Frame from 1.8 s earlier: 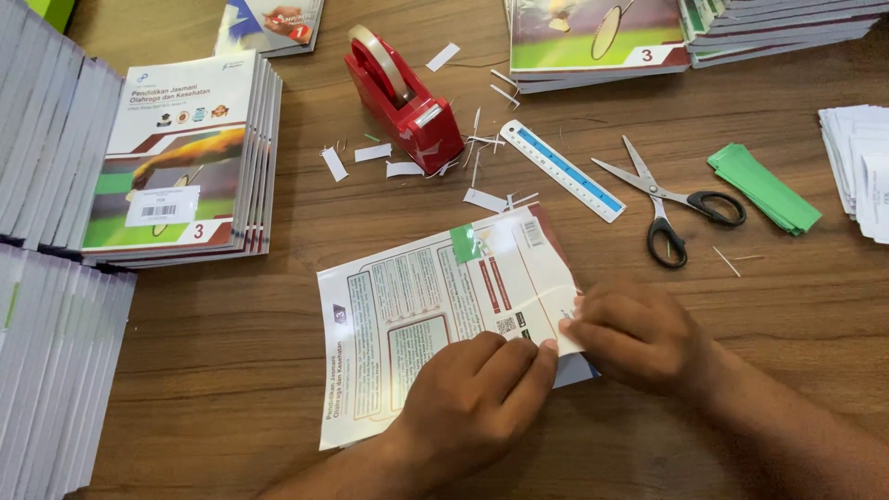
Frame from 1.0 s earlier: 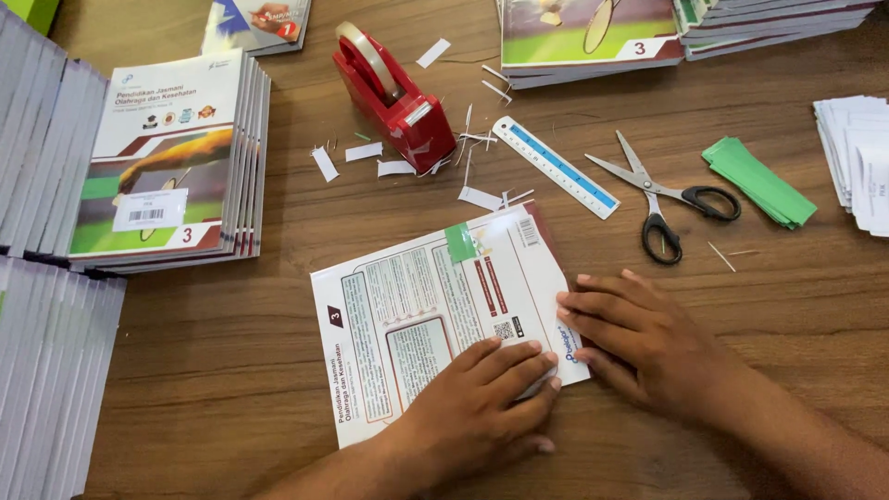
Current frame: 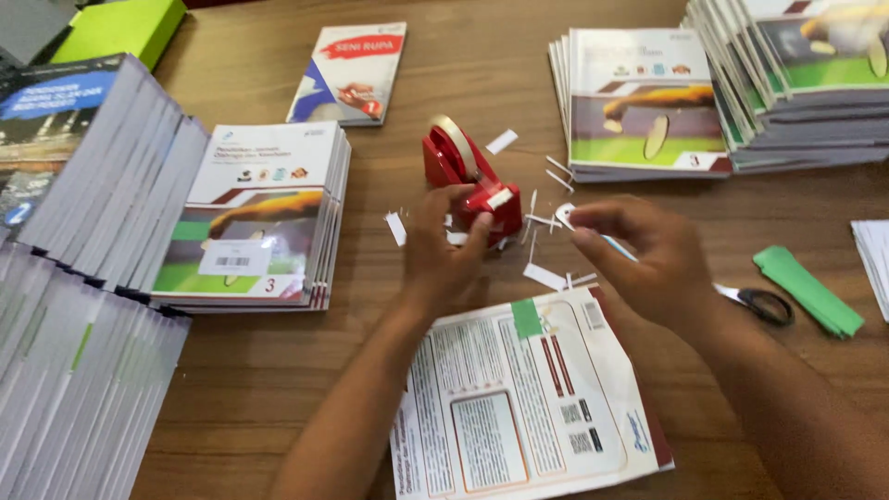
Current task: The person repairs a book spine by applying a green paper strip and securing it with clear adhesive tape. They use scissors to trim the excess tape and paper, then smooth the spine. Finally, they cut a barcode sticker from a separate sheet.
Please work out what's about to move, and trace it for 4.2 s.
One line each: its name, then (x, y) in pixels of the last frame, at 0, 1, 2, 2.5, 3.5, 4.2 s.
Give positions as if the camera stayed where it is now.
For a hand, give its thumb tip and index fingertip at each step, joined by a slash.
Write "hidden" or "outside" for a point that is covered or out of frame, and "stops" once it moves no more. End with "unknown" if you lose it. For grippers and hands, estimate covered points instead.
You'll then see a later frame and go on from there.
piece of clear adhesive tape: hidden (496, 201) (496, 215) (548, 228) (551, 267) (533, 325)
left hand: (488, 220)/(474, 193) (490, 220)/(488, 198) (486, 205)/(482, 179) (548, 250)/(543, 213) (526, 270)/(523, 212) (517, 332)/(509, 316)
right hand: (580, 238)/(575, 222) (500, 207)/(508, 174) (517, 231)/(525, 185) (611, 250)/(610, 167) (576, 274)/(579, 228) (545, 336)/(563, 296)

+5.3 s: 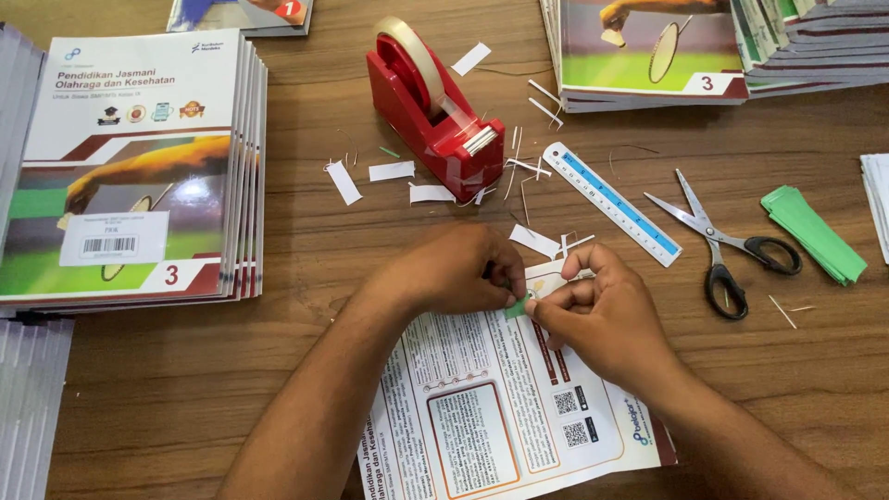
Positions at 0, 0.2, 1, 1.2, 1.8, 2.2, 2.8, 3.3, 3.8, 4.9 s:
textbook with badminton cover and green spine strip: (507, 382) (507, 382) (507, 382) (507, 382) (507, 382) (507, 382) (530, 423) (571, 423) (533, 393) (503, 353)
left hand: (502, 305)/(509, 298) (504, 303)/(507, 297) (504, 316)/(506, 297) (508, 315)/(509, 300) (497, 319)/(495, 288) (538, 318)/(516, 263) (416, 416)/(391, 362) (364, 496)/outside outside (472, 174)/(446, 148)
right hand: (540, 311)/(567, 275) (539, 310)/(567, 275) (582, 273)/(594, 246) (589, 277)/(596, 257) (578, 293)/(586, 273) (595, 299)/(606, 282) (603, 444)/(607, 269) (686, 383)/(685, 355) (621, 307)/(609, 298) (598, 256)/(590, 242)

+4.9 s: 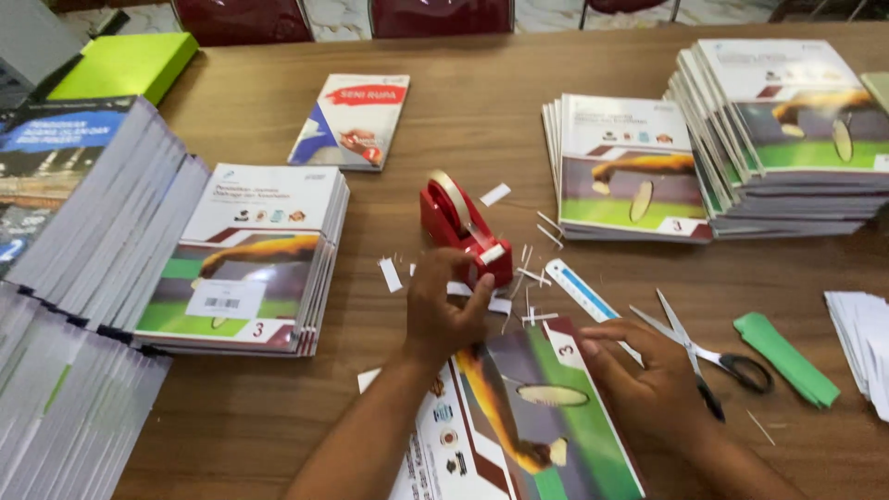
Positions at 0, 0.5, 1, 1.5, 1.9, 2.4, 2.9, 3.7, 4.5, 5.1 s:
piece of clear adhesive tape: hidden (478, 237) (489, 243) (504, 284) (508, 287) (511, 288) (515, 289) (511, 300) (520, 341) (544, 453)
left hand: (491, 279)/(474, 258) (484, 270)/(474, 262) (483, 267)/(472, 252) (480, 272)/(495, 260) (481, 267)/(498, 258) (484, 268)/(501, 256) (481, 267)/(497, 254) (496, 273)/(503, 268) (488, 330)/(475, 327) (496, 446)/(509, 442)
right hand: (588, 353)/(582, 340) (489, 235)/(491, 217) (506, 253)/(503, 216) (519, 313)/(521, 300) (529, 310)/(523, 305) (528, 314)/(527, 313) (541, 313)/(539, 310) (529, 326)/(526, 321) (540, 371)/(541, 374) (580, 485)/(560, 477)

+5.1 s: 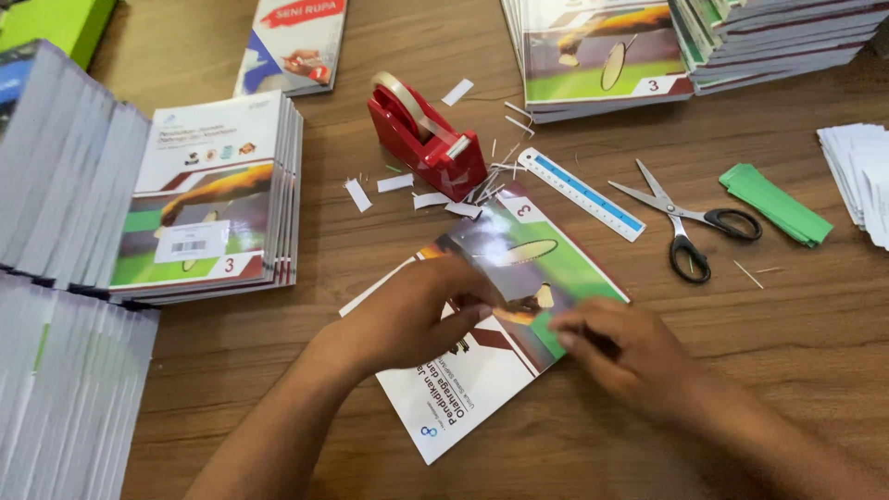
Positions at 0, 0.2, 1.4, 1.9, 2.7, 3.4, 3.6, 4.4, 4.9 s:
piece of clear adhesive tape: (525, 317) (556, 382) (555, 373) (553, 371) (557, 358) stops
left hand: (474, 316)/(487, 311) (501, 357)/(509, 357) (508, 325)/(515, 324) (512, 311)/(518, 319) (516, 310)/(527, 283) (515, 312)/(521, 290) (517, 310)/(521, 290) (514, 305)/(522, 290) (515, 313)/(515, 294)
right hand: (564, 341)/(546, 338) (594, 421)/(575, 390) (594, 443)/(589, 421) (599, 453)/(587, 422) (592, 420)/(592, 391) (588, 418)/(589, 392) (586, 416)/(588, 391) stops

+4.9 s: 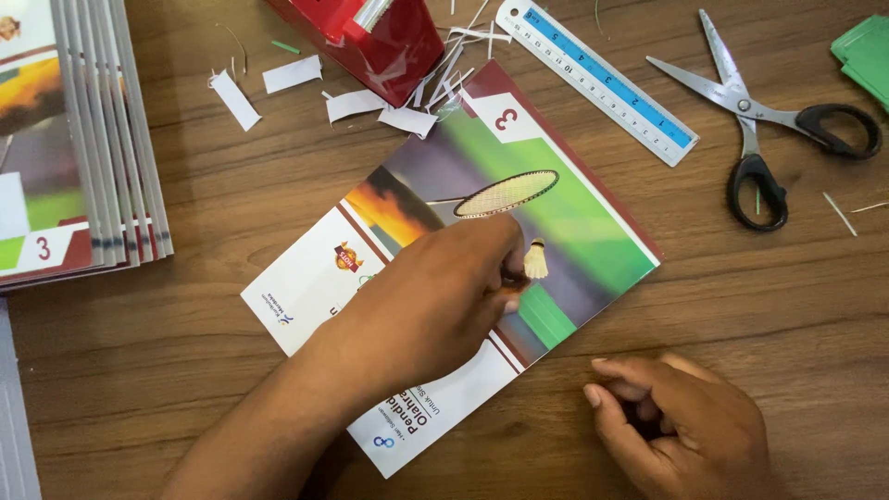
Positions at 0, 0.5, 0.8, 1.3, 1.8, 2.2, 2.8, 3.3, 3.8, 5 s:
textbook with badminton cover and green spine strip: (449, 268) (449, 268) (448, 278) (444, 260) (476, 241) (661, 454) (521, 350) (531, 378) (521, 369) (522, 357)
piece of clear adhesive tape: (556, 351) (565, 361) (570, 376) (574, 361) (590, 326) outside (516, 296) (498, 301) (489, 292) (494, 279)
left hand: (507, 299)/(507, 273) (542, 413)/(533, 309) (523, 410)/(560, 360) (517, 396)/(510, 345) (478, 382)/(476, 376) outside (438, 304)/(443, 270) (455, 334)/(476, 277) (474, 366)/(478, 282) (469, 359)/(492, 301)
right hand: (595, 400)/(599, 372) (595, 404)/(599, 369) (598, 410)/(601, 379) (608, 406)/(603, 365) (608, 368)/(628, 349) outside (536, 315)/(541, 286) (518, 322)/(530, 293) (512, 324)/(524, 306) (543, 289)/(539, 267)

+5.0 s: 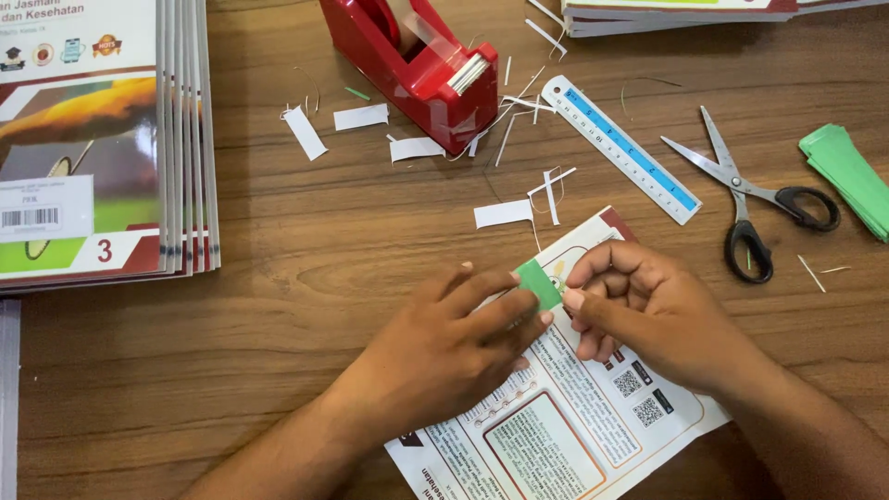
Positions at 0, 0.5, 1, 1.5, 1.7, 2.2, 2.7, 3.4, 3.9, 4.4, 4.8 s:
textbook with badminton cover and green spine strip: (556, 368) (558, 372) (570, 369) (572, 398) (584, 410) outside (764, 322) (588, 361) (568, 350) (551, 322) (546, 306)
left hand: (518, 363)/(543, 311) (533, 363)/(533, 306) (515, 321)/(513, 266) (512, 312)/(510, 290) (530, 324)/(508, 302) outside/(534, 499) outside outside (470, 446)/(449, 362) (463, 404)/(470, 290) (451, 414)/(466, 290)
right hand: (578, 306)/(572, 289) (637, 299)/(609, 274) (634, 316)/(606, 286) (660, 263)/(658, 262) (666, 259)/(669, 257) (771, 458)/(718, 394) (883, 390)/(870, 334) outside/(600, 427) (613, 379)/(611, 299) (560, 374)/(546, 301) (561, 370)/(546, 296)

